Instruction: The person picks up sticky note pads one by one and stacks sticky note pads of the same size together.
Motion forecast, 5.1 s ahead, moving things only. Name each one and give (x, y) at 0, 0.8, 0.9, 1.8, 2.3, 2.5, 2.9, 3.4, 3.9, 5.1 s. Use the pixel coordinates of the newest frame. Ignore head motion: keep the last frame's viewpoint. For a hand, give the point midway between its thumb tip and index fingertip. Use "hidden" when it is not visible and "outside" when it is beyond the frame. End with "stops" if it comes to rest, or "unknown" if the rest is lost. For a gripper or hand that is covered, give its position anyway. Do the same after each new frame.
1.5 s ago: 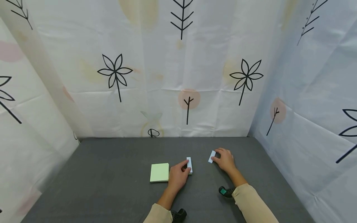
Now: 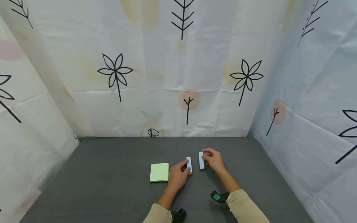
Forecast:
narrow light blue sticky note pad: (201, 160) (192, 163) stops
right hand: (201, 155) (192, 158) (191, 159) (190, 158) (190, 159) (191, 161) (190, 162) (192, 165) (189, 167) (187, 167)

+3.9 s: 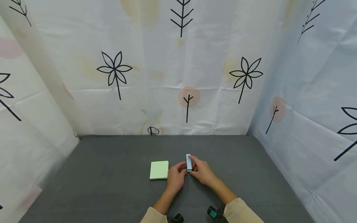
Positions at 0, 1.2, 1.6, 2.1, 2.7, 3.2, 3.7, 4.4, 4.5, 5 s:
left hand: (185, 167) (184, 167) (183, 165) (182, 160) (183, 161) (183, 162) (175, 164) (155, 172) (153, 173) (150, 177)
right hand: (189, 165) (187, 165) (191, 161) (192, 158) (190, 158) (194, 156) (181, 163) (167, 173) (166, 174) (164, 174)

